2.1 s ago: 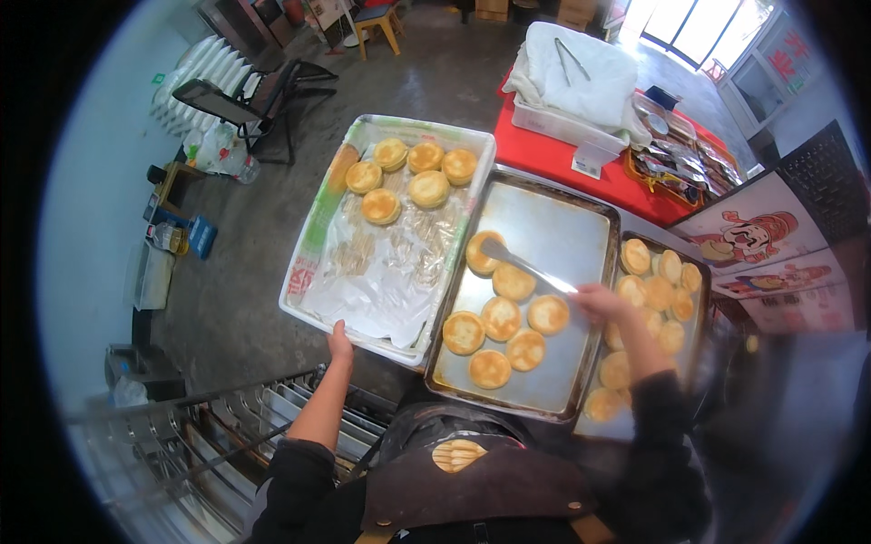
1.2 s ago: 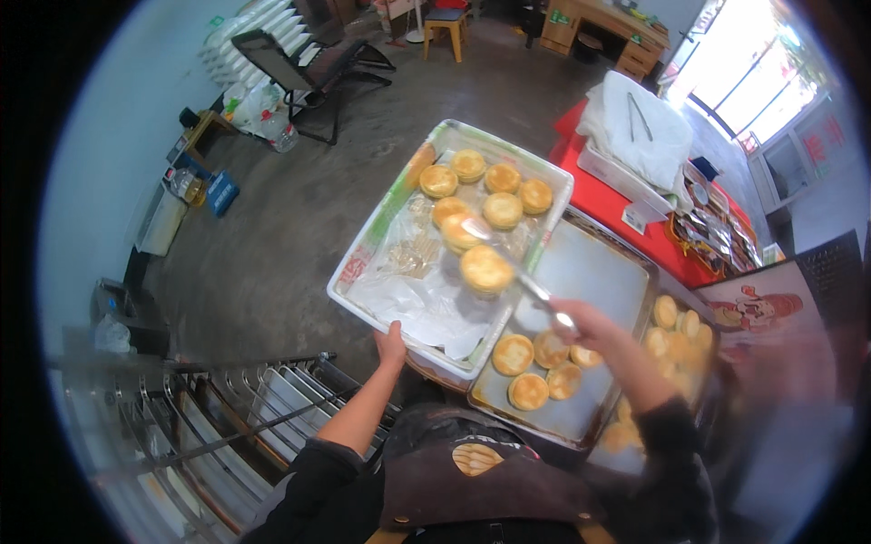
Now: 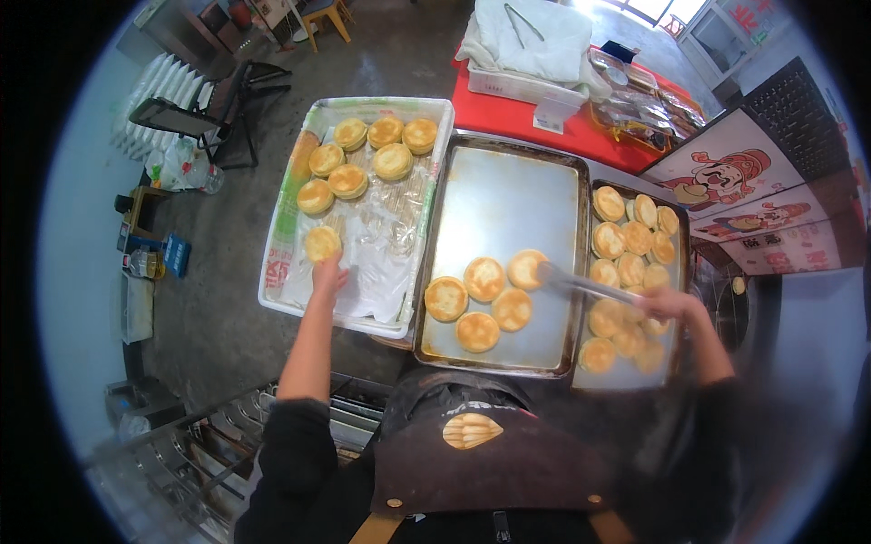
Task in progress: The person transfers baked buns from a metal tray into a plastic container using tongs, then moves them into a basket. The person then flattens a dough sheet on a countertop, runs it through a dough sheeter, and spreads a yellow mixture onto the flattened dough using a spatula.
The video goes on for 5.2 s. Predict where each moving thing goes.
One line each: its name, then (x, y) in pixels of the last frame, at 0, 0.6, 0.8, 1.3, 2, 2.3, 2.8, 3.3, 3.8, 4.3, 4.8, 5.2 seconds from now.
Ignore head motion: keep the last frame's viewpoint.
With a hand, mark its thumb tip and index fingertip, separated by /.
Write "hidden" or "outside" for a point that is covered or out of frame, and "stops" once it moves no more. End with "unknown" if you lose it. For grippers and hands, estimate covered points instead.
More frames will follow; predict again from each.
metal tongs: (593, 287) (591, 250) (500, 232) (505, 243) (542, 278) (501, 258) (441, 242) (534, 291) (539, 272) (443, 269) (562, 302) (532, 324)
golden baked bun: (528, 269) (536, 228) (425, 220) (387, 220) stops
golden baked bun: (485, 279) (485, 279) (485, 279) (485, 279) (488, 268) (424, 252) (352, 240) stops
golden baked bun: (446, 299) (446, 299) (446, 299) (446, 299) (446, 299) (446, 299) (446, 299) (446, 299) (468, 290) (398, 244) (403, 263) (403, 263)
golden baked bun: (512, 309) (512, 309) (512, 309) (512, 309) (512, 309) (512, 309) (512, 309) (512, 309) (512, 309) (512, 309) (512, 309) (486, 310)
left hand: (339, 252)/(335, 257) (335, 312)/(332, 308) (362, 331)/(353, 324) (394, 325)/(385, 317) (387, 324)/(379, 319) (399, 323)/(394, 322) (406, 324)/(402, 324) (389, 292)/(383, 290) (381, 347)/(370, 337) (382, 328)/(368, 318) (406, 323)/(395, 307) (394, 388)/(381, 379)
right hand: (636, 304)/(636, 311) (634, 278)/(638, 290) (562, 258)/(569, 271) (563, 271)/(567, 288) (587, 303)/(593, 315) (561, 283)/(570, 298) (478, 253)/(492, 271) (585, 295)/(595, 296) (592, 284)/(607, 292) (453, 293)/(452, 309) (615, 345)/(615, 361) (582, 347)/(585, 353)

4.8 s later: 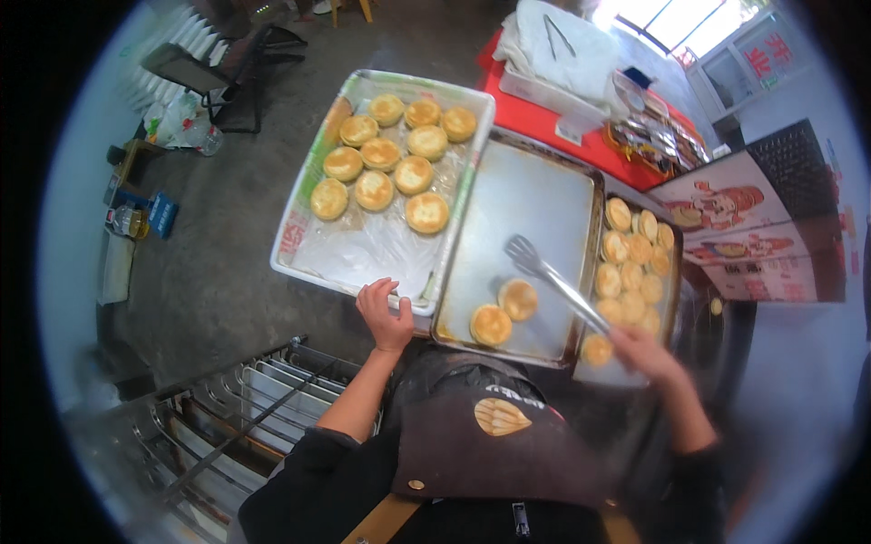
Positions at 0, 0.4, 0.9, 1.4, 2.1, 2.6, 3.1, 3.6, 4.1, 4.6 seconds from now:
metal tongs: (561, 286) (525, 307) (509, 261) (380, 249) (512, 321) (513, 305) (513, 313) (415, 237) (616, 296) (583, 362)
golden baked bun: (517, 299) (490, 288) (448, 255) (324, 259) (321, 250) stops
golden baked bun: (490, 325) (490, 325) (490, 325) (490, 325) (451, 317) (445, 305) (464, 317) (367, 248) (358, 233) (358, 233)
left hand: (403, 297)/(393, 280) (383, 366)/(369, 355) (420, 444)/(419, 445) (427, 439)/(429, 436) (418, 427)/(419, 426) (421, 433)/(424, 432) (420, 430)/(422, 431) (419, 422)/(421, 422) (391, 387)/(394, 390) (402, 386)/(402, 388)
right hand: (610, 330)/(608, 345) (572, 332)/(573, 339) (566, 289)/(564, 300) (397, 247)/(411, 263) (565, 330)/(571, 339) (562, 317)/(569, 327) (564, 322)/(575, 332) (445, 241)/(459, 254) (649, 340)/(644, 356) (600, 399)/(594, 409)

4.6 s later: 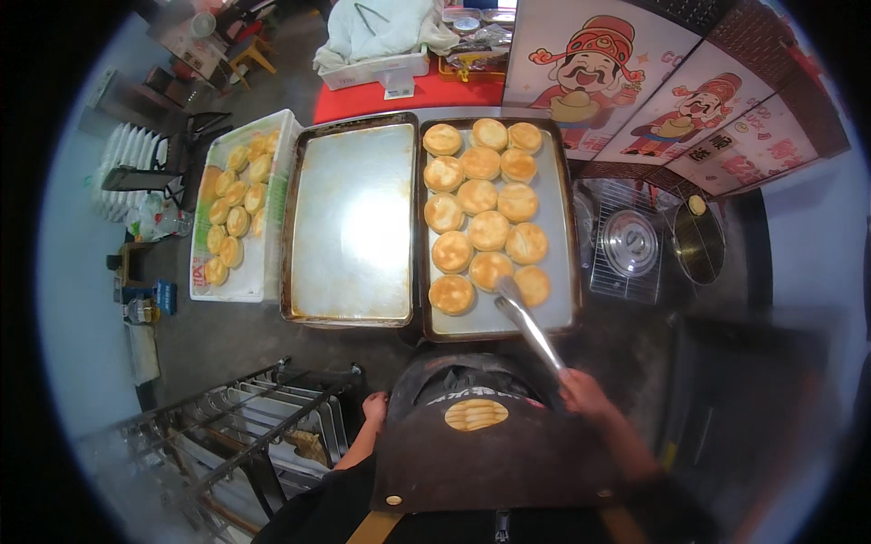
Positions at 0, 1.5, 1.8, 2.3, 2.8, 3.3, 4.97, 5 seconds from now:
metal tongs: (532, 333) (361, 230) (326, 259) (375, 173) (558, 297) (508, 208) (429, 233) (426, 232)
golden baked bun: (491, 271) (285, 295) (270, 311) (253, 274) (253, 274) (253, 274) (274, 253) (272, 253)
golden baked bun: (489, 230) (259, 289) (262, 312) (240, 298) stops
golden baked bun: (478, 196) (478, 196) (478, 196) (478, 196) (478, 196) (478, 196) (377, 236) (373, 236)
golden baked bun: (480, 163) (480, 163) (480, 163) (480, 163) (480, 163) (480, 163) (361, 198) (358, 199)
left hand: (385, 392)/(386, 394) (424, 440)/(426, 441) (449, 453)/(452, 452) (429, 434)/(429, 431) (391, 382)/(393, 387) (392, 411)/(390, 409) (337, 227)/(331, 231) (339, 229)/(331, 232)
right hand: (562, 372)/(559, 384) (405, 225)/(414, 239) (345, 242)/(362, 243) (413, 166)/(444, 160) (574, 333)/(569, 346) (508, 238)/(503, 249) (459, 276)/(455, 286) (458, 276)/(454, 287)

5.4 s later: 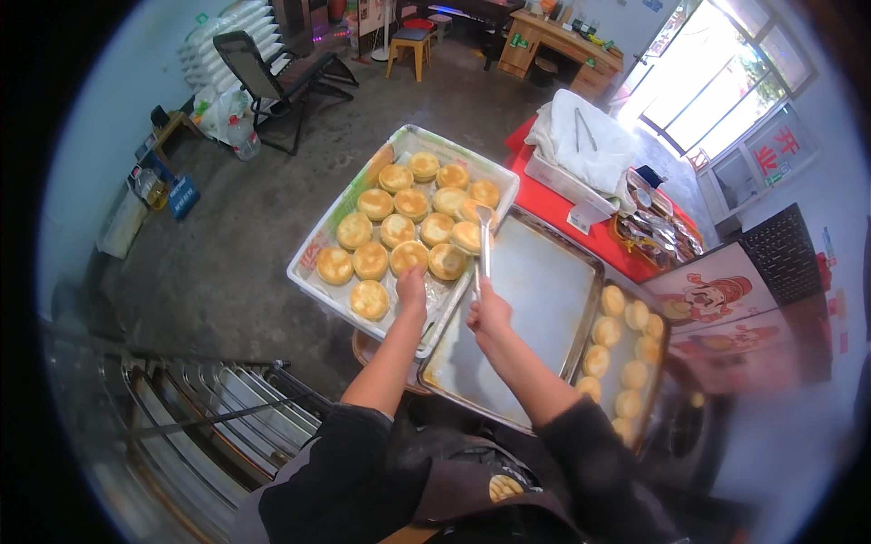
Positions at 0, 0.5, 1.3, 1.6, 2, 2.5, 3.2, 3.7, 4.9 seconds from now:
metal tongs: (485, 252) (464, 269) (443, 306) (423, 335) (506, 330) (576, 333) (585, 398) (556, 451) (477, 406)
paper-lined wicker basket: (373, 354) (373, 354) (373, 354) (373, 354) (373, 354) (373, 354) (373, 354) (417, 397) (424, 424)
golden baked bun: (470, 237) (445, 238) (430, 262) (407, 292) (436, 281) (436, 281) hidden hidden hidden
golden baked bun: (636, 314) (636, 314) (636, 314) (636, 314) (636, 314) (636, 314) (559, 388) (487, 431) (454, 377)
left hand: (423, 264)/(419, 265) (446, 244)/(440, 252) (352, 307)/(343, 299) (367, 356)/(358, 349) (370, 397)/(371, 397) (359, 436)/(360, 438) (438, 450)/(441, 453) (472, 381)/(472, 376) (437, 474)/(425, 469)
right hand: (486, 277)/(476, 294) (455, 289)/(440, 306) (450, 348)/(442, 362) (438, 361)/(434, 380) (525, 396)/(517, 412) (571, 361)/(559, 373) (609, 445)/(590, 448) (585, 492)/(579, 502) (489, 423)/(488, 435)

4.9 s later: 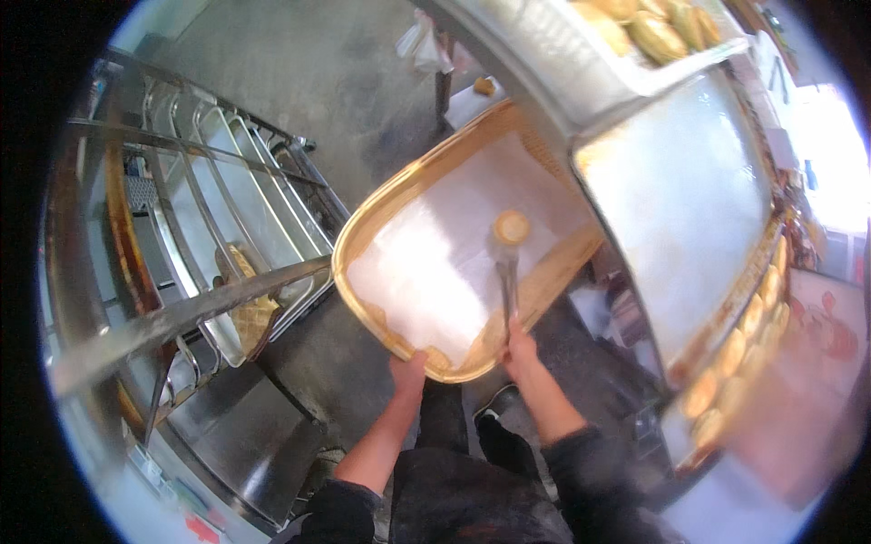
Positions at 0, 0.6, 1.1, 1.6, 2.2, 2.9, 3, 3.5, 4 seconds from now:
metal tongs: (509, 288) (586, 382) (592, 300) (612, 228) (621, 257) (498, 288) (504, 326) (617, 284) (641, 205)
paper-lined wicker basket: (465, 245) (409, 280) (394, 302) (395, 293) (414, 299) (404, 328) (386, 325) (368, 312) (363, 326)
golden baked bun: (510, 227) (543, 467) stops
golden baked bun: (701, 394) (701, 394) (701, 394) (685, 277) (679, 328) (519, 319) (521, 349) (602, 427) (602, 427)
golden baked bun: (731, 354) (731, 354) (731, 354) (720, 264) (742, 331) (550, 399) (599, 448) stops
golden baked bun: (768, 284) (768, 284) (768, 284) (768, 284) (768, 284) (768, 284) (768, 284) (768, 284) (682, 225)
golden baked bun: (785, 260) (785, 260) (785, 260) (785, 260) (785, 260) (785, 260) (785, 260) (785, 260) (726, 225)
left hand: (424, 352)/(412, 340) (324, 378)/(316, 366) (309, 398)/(301, 386) (304, 385)/(298, 374) (304, 385)/(300, 367) (299, 426)/(293, 414) (292, 426)/(286, 417) (293, 432)/(286, 417) (289, 443)/(280, 424)
right hand: (513, 315)/(504, 329) (579, 442)/(563, 447) (569, 336)/(545, 343) (592, 248)/(565, 251) (592, 309)/(573, 314) (512, 317)/(512, 338) (522, 348)/(525, 368) (605, 331)/(587, 339) (617, 220)/(600, 227)

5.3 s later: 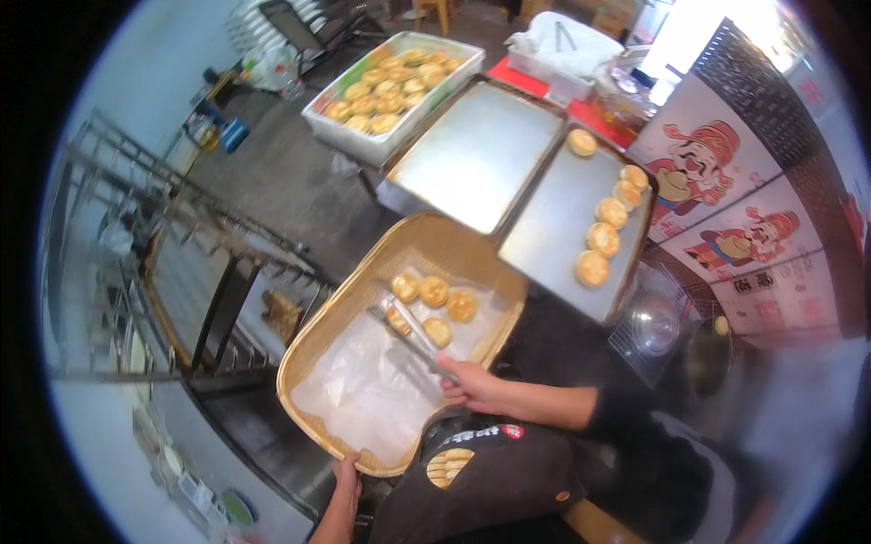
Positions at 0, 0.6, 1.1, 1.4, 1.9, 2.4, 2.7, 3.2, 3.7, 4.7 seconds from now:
metal tongs: (411, 335) (558, 182) (477, 315) (415, 353) (495, 314) (567, 287) (568, 265) (520, 292) (414, 362) (579, 298)
paper-lined wicker basket: (399, 343) (385, 366) (401, 357) (419, 347) (382, 333) (375, 329) (377, 340) (390, 344) (419, 349) (378, 332)
golden baked bun: (581, 141) (566, 153) (436, 281) (386, 339) (383, 331) stops
golden baked bun: (591, 268) (591, 268) (591, 268) (591, 268) (591, 268) (591, 268) (584, 249) (520, 292) (405, 364) (416, 339)
golden baked bun: (603, 239) (603, 239) (603, 239) (603, 239) (603, 239) (603, 239) (597, 225) (508, 245) (380, 343) (346, 354)
left hand: (355, 453)/(349, 445) (360, 479)/(355, 472) (372, 464)/(367, 459) (377, 450)/(375, 447) (350, 445)/(346, 439) (347, 438)/(349, 440) (346, 450)/(344, 446) (357, 450)/(353, 446) (392, 457)/(388, 451) (359, 447)/(361, 447)
right hand: (442, 355)/(437, 372) (551, 194)/(544, 207) (513, 347)/(512, 361) (429, 360)/(429, 376) (536, 352)/(526, 366) (564, 322)/(551, 330) (558, 298)/(548, 309) (543, 341)/(538, 342) (449, 380)/(454, 387) (593, 336)/(577, 344)

